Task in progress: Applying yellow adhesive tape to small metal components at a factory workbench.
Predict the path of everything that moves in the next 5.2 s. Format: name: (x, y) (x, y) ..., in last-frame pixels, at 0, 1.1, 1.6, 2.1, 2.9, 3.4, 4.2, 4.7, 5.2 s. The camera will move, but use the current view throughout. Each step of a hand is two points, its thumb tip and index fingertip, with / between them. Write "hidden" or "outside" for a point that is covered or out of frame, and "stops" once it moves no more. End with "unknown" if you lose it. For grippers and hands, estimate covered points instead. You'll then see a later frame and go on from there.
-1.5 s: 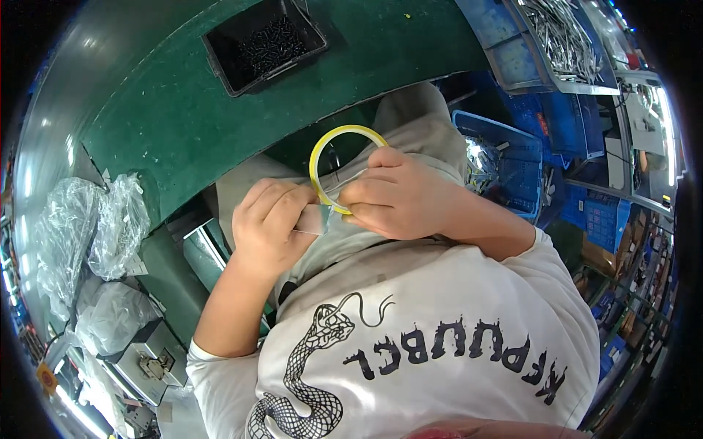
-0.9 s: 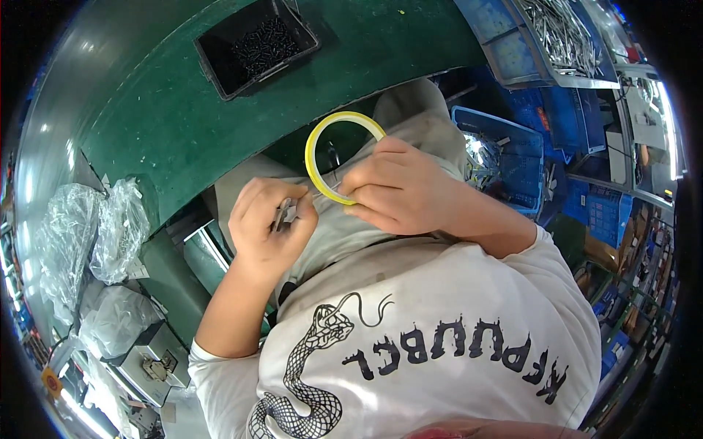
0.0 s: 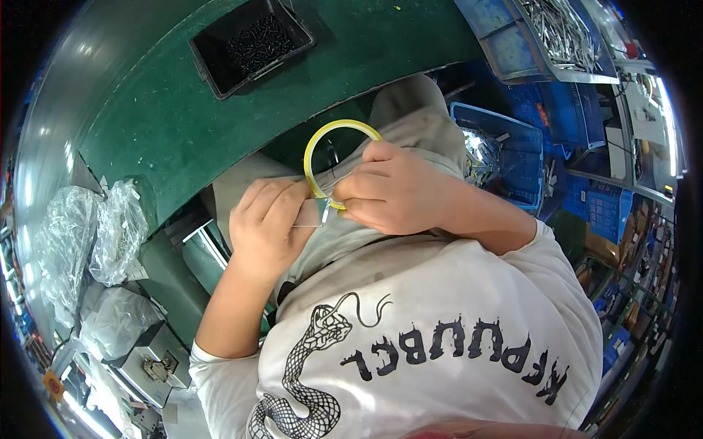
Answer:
yellow tape roll: (346, 164) (339, 151) (349, 163) (347, 174) (345, 176) (346, 180) (367, 212) (368, 208) (360, 184)
flat metal strip: (311, 214) (309, 207) (293, 194) (292, 192) (295, 198) (294, 201) (303, 208) (299, 208) (276, 199)
left hand: (311, 207)/(307, 188) (319, 213)/(317, 207) (314, 212)/(310, 215) (319, 198)/(311, 187) (330, 205)/(324, 201) (330, 209)/(325, 200) (347, 232)/(337, 228) (337, 224)/(347, 218) (327, 213)/(329, 196)
right hand: (351, 211)/(354, 207) (341, 198)/(339, 188) (345, 196)/(330, 188) (340, 194)/(321, 161) (349, 218)/(374, 208) (350, 220)/(376, 209) (362, 243)/(389, 232) (367, 239)/(395, 228) (367, 223)/(400, 212)

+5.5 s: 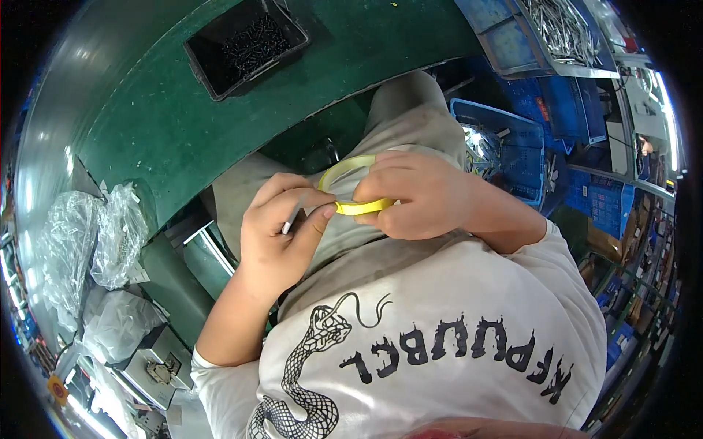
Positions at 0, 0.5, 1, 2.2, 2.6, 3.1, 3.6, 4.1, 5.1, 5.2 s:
yellow tape roll: (358, 184) (360, 166) (347, 162) (353, 179) (356, 178) (352, 182) (351, 193) (351, 188) (366, 156) (367, 149)
flat metal strip: (292, 221) (295, 215) (297, 199) (311, 188) (314, 189) (297, 198) (304, 210) (302, 202) (305, 210) (306, 212)
left hand: (328, 210)/(328, 196) (314, 202)/(313, 197) (323, 200)/(319, 201) (316, 188)/(324, 188) (321, 193)/(325, 191) (323, 203)/(312, 187) (329, 205)/(316, 191) (321, 198)/(320, 187) (325, 210)/(331, 198) (325, 211)/(332, 193)
right hand: (365, 224)/(390, 215) (365, 208)/(385, 202) (349, 184)/(333, 175) (338, 192)/(345, 186) (337, 193)/(349, 186) (345, 200)/(345, 187) (349, 209)/(338, 198) (342, 207)/(345, 192) (342, 192)/(355, 181) (347, 187)/(358, 179)

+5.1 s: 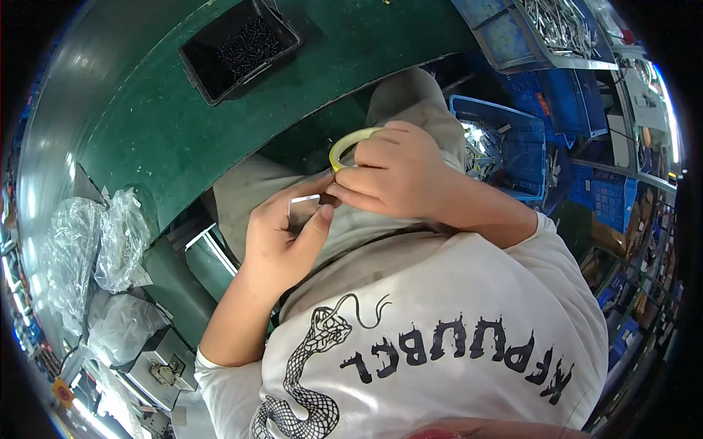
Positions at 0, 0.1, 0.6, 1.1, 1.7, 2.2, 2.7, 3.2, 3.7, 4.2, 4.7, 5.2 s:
yellow tape roll: (362, 156) (364, 148) (365, 148) (352, 169) (351, 170) (350, 176) (349, 173) (350, 172) (349, 184) (347, 185) (353, 180) (351, 179)
flat metal strip: (303, 211) (304, 213) (296, 205) (309, 204) (311, 205) (314, 206) (302, 205) (291, 194) (305, 195) (312, 203) stops
left hand: (323, 210)/(328, 199) (323, 212)/(330, 193) (307, 205)/(323, 180) (318, 206)/(314, 198) (321, 210)/(319, 198) (323, 209)/(319, 199) (324, 211)/(305, 188) (311, 196)/(288, 171) (317, 201)/(300, 177) (322, 211)/(313, 188) (326, 213)/(317, 192) (328, 208)/(312, 184)
right hand: (340, 192)/(352, 181) (345, 187)/(355, 178) (354, 192)/(355, 190) (343, 204)/(351, 193) (340, 201)/(349, 189) (335, 209)/(344, 185) (327, 208)/(331, 178) (339, 192)/(332, 176) (337, 201)/(343, 191) (333, 204)/(344, 198) (329, 207)/(336, 190) (323, 210)/(331, 188)

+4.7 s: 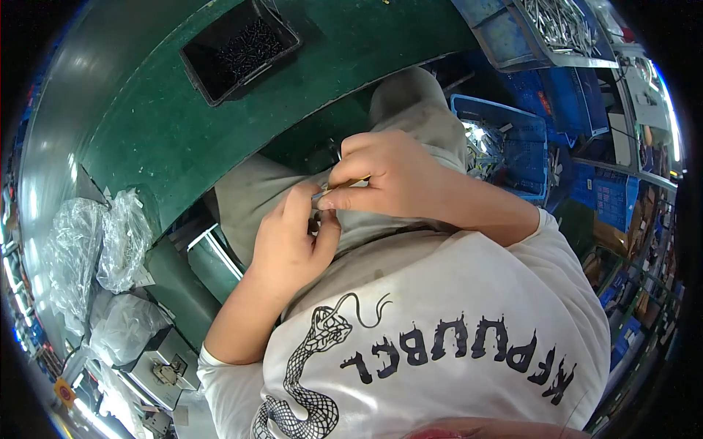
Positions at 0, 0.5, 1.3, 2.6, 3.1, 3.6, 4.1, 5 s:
yellow tape roll: (354, 180) (352, 178) (352, 180) (351, 176) (351, 169) (350, 178) (351, 193) (339, 170)
flat metal strip: (315, 205) (314, 204) (318, 197) (309, 200) (301, 198) (306, 196) (297, 190) (282, 178)
left hand: (327, 213)/(318, 191) (329, 208)/(313, 184) (331, 212)/(318, 195) (327, 207)/(307, 194) (325, 197)/(318, 202) (317, 196)/(312, 197) (317, 196)/(317, 186) (284, 178)/(276, 147)
right hand: (331, 207)/(338, 190) (324, 209)/(333, 188) (329, 209)/(333, 186) (324, 203)/(335, 184) (318, 199)/(333, 186) (316, 192)/(332, 187) (313, 186)/(325, 198) (333, 182)/(306, 156)

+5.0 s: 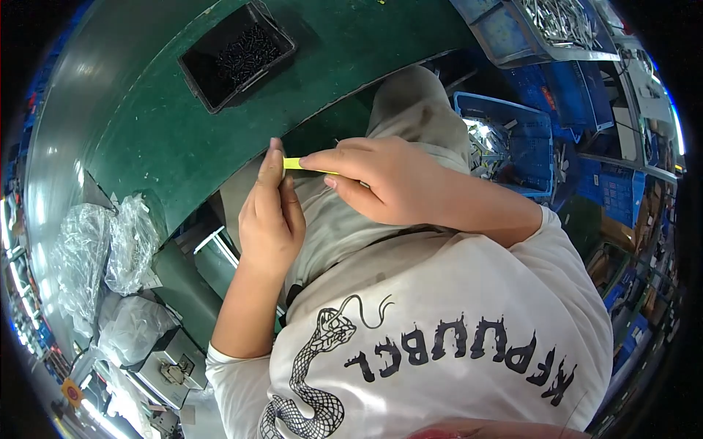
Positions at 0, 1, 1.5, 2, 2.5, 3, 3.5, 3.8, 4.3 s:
yellow tape roll: (338, 172) (333, 160) (334, 173) (345, 172) (353, 176) (353, 184) (352, 183) (353, 179) (356, 177)
flat metal strip: (283, 181) (292, 190) (286, 195) (293, 188) (296, 198) (292, 200) (296, 199) (301, 207) (303, 213)
left hand: (286, 181)/(276, 151) (277, 178)/(287, 162) (309, 193)/(293, 182) (298, 192)/(300, 159) (306, 199)/(299, 176) (304, 197)/(303, 191) (292, 194)/(308, 190) (294, 194)/(314, 192) (295, 197)/(318, 193)
right hand: (333, 184)/(305, 160) (341, 178)/(312, 165) (343, 193)/(310, 187) (354, 196)/(311, 189) (362, 200)/(320, 190) (360, 217)/(316, 205) (357, 214)/(315, 201) (363, 211)/(319, 198) (368, 210)/(324, 198)

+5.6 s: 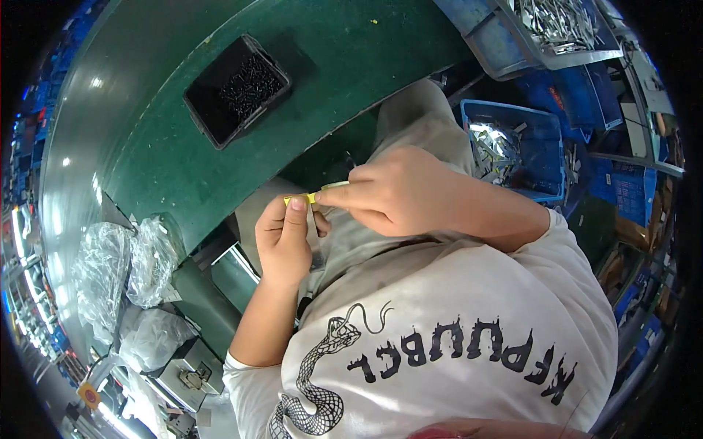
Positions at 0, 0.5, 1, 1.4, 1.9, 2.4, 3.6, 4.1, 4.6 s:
yellow tape roll: (346, 187) (320, 106) (301, 47) (288, 50) (337, 51) stops
flat metal strip: (311, 233) (307, 213) (276, 117) (262, 124) (268, 188) (425, 167) hidden hidden hidden
left hand: (293, 198)/(318, 202) (291, 150)/(306, 157) (245, 55)/(264, 66) (237, 66)/(252, 79) (222, 128)/(251, 132) (374, 221)/(360, 146) (321, 220)/(316, 203) (325, 224)/(318, 206) (332, 235)/(336, 229)
right hand: (355, 207)/(319, 203) (343, 149)/(320, 146) (292, 42)/(277, 47) (298, 49)/(286, 52) (345, 113)/(326, 92) (436, 180)/(434, 170) (512, 22)/(513, 16) unknown

